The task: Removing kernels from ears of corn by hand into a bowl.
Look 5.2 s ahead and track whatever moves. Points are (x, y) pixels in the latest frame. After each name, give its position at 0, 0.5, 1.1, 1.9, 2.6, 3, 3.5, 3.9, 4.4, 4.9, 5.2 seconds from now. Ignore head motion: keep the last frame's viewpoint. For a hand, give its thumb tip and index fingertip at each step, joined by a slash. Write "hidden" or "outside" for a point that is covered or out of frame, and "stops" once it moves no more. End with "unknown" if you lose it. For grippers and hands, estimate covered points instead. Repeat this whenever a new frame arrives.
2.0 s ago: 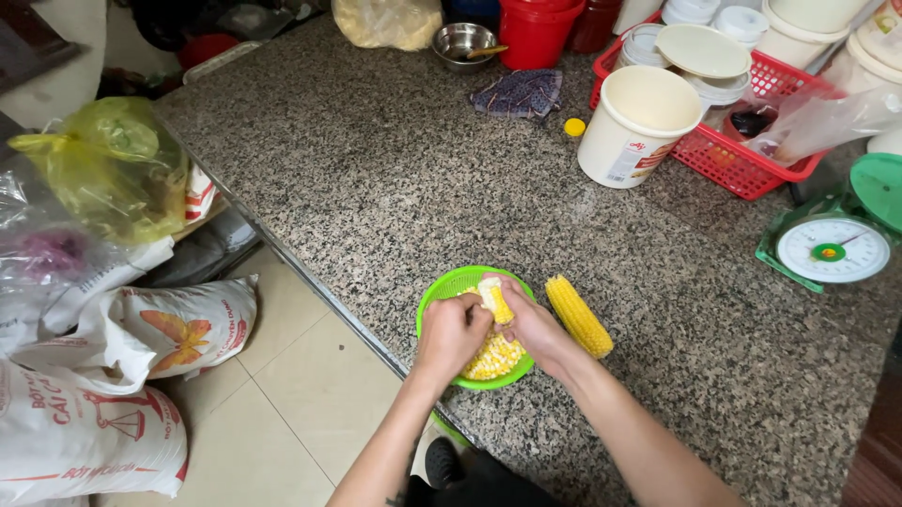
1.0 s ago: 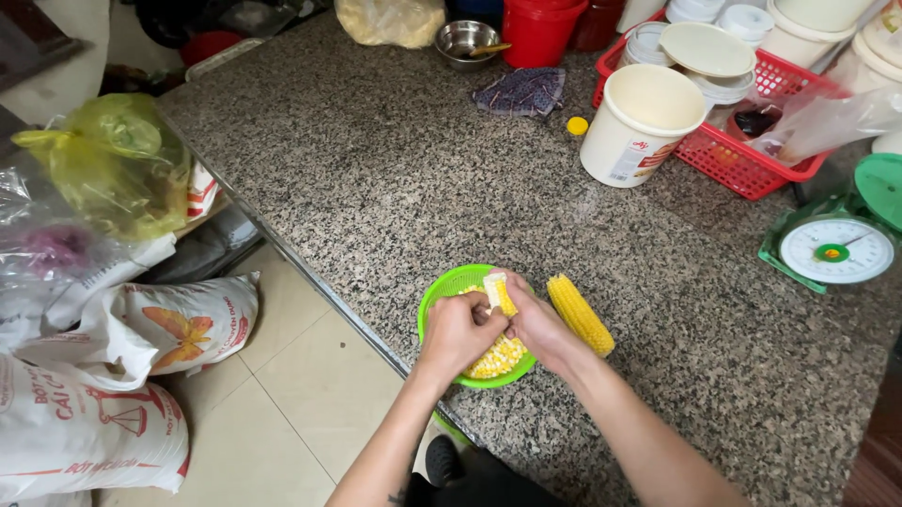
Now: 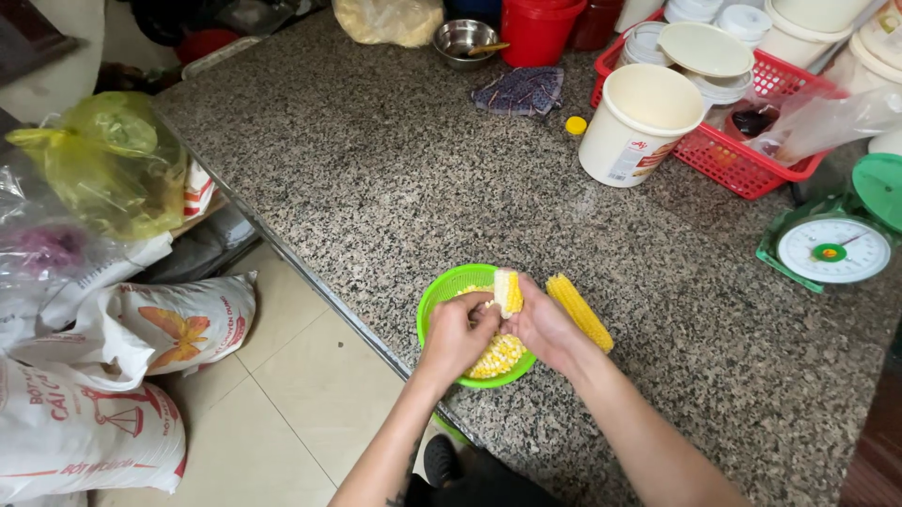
left hand: (496, 311)/(495, 298) (471, 311)/(477, 302) (496, 305)/(487, 308) (488, 308)/(488, 307) (490, 308)/(488, 308) (489, 306)/(484, 307) (503, 310)/(491, 312) (491, 310)/(486, 311) (501, 312)/(487, 318) (502, 312)/(494, 316) (490, 309)/(487, 313)

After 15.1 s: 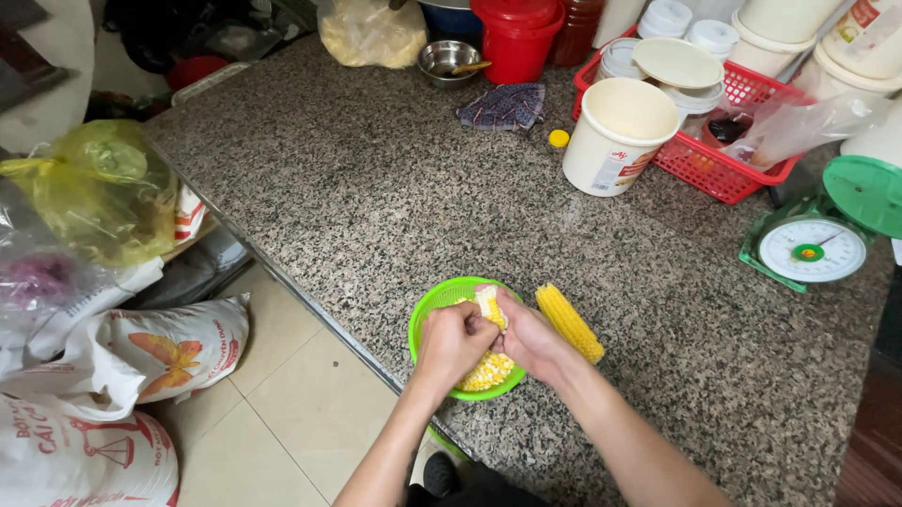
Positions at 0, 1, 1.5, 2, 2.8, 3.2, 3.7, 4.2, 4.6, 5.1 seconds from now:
left hand: (490, 324)/(482, 324) (488, 326)/(481, 327) (479, 320)/(483, 313) (488, 325)/(485, 316) (491, 326)/(483, 326) (478, 322)/(483, 312) (476, 319)/(478, 310) (479, 314)/(478, 303) (484, 318)/(478, 310) (490, 326)/(475, 325)

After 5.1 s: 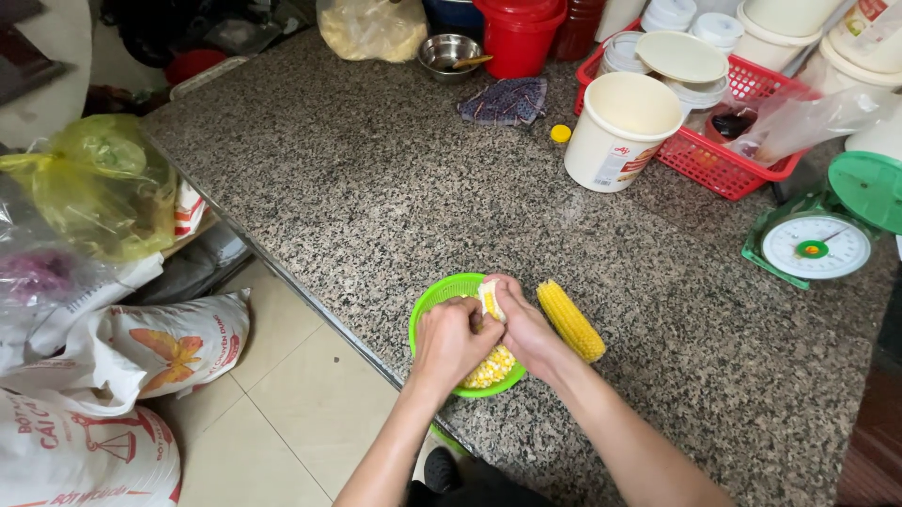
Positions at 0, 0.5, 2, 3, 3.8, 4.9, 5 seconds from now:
left hand: (493, 321)/(478, 320) (482, 290)/(471, 299) (467, 308)/(474, 298) (493, 317)/(484, 317) (487, 315)/(484, 318) (498, 322)/(488, 322) (486, 316)/(484, 318)
right hand: (503, 283)/(483, 279) (495, 284)/(478, 278) (489, 301)/(492, 286) (505, 281)/(481, 288) (502, 283)/(478, 289) (512, 276)/(481, 285) (509, 279)/(480, 288)

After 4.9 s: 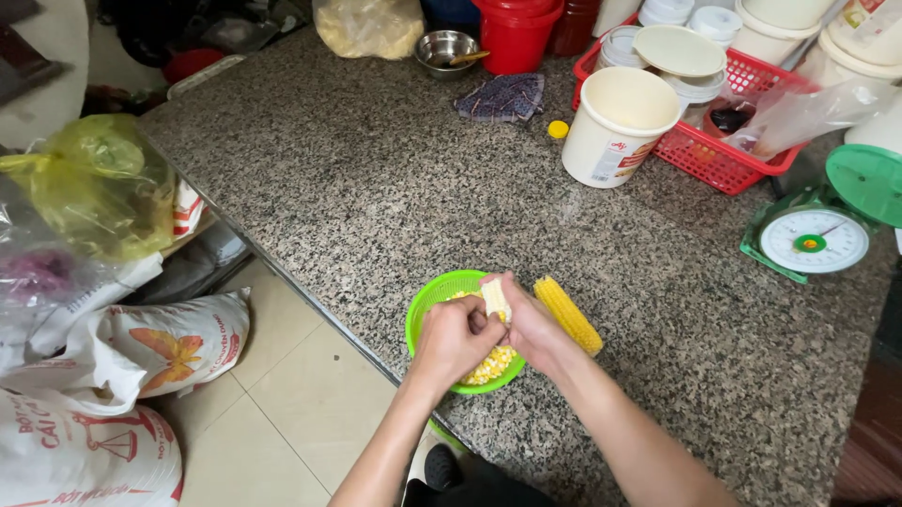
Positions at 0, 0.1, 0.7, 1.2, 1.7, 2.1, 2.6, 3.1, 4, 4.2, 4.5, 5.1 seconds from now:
short piece of corn cob: (496, 300) (495, 303) (509, 295) (495, 300) (478, 301) (474, 302) (479, 303) (484, 305) (508, 303) (559, 310) (659, 335) (728, 286)
left hand: (496, 322)/(486, 322) (484, 316)/(482, 318) (483, 320)/(482, 313) (469, 317)/(468, 310) (464, 303)/(462, 299) (471, 306)/(462, 303) (475, 307)/(469, 300) (468, 308)/(467, 300) (454, 308)/(461, 299) (430, 304)/(439, 297) (448, 335)/(457, 327) (474, 337)/(478, 327)
right hand: (510, 276)/(480, 285) (508, 279)/(479, 288) (518, 273)/(503, 274) (504, 280)/(493, 287) (483, 300)/(469, 291) (479, 310)/(465, 296) (482, 310)/(473, 292) (484, 311)/(477, 293) (519, 300)/(504, 300) (571, 304)/(548, 304) (683, 324)/(646, 329) (741, 290)/(737, 284)

